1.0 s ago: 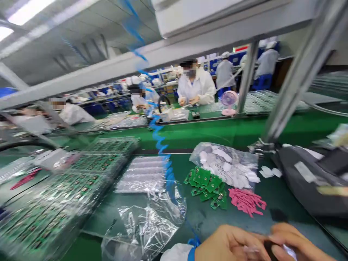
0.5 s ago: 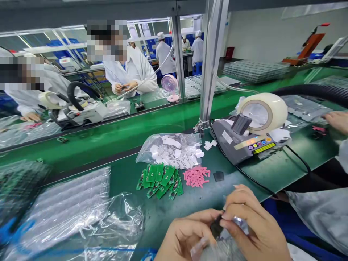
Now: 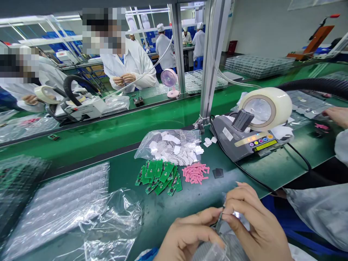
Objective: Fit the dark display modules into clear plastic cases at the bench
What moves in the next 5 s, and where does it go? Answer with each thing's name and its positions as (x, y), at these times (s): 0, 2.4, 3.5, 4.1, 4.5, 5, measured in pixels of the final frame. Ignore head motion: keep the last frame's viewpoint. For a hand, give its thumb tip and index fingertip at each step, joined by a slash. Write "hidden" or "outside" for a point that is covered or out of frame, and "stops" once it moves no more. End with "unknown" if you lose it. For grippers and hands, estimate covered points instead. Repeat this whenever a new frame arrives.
dark display module: (220, 219) (238, 224) (232, 221) (234, 219) (224, 207) (230, 213)
clear plastic case: (212, 254) (219, 240) (228, 254) (230, 251) (206, 218) (215, 227)
left hand: outside/(224, 249) (208, 245)/(232, 241) outside/(254, 260) outside/(246, 253) (195, 211)/(216, 212) (206, 229)/(226, 223)
right hand: (226, 212)/(226, 219) (252, 260)/(233, 209) (237, 209)/(242, 223) (242, 220)/(247, 234) (237, 192)/(238, 197) (226, 232)/(220, 202)

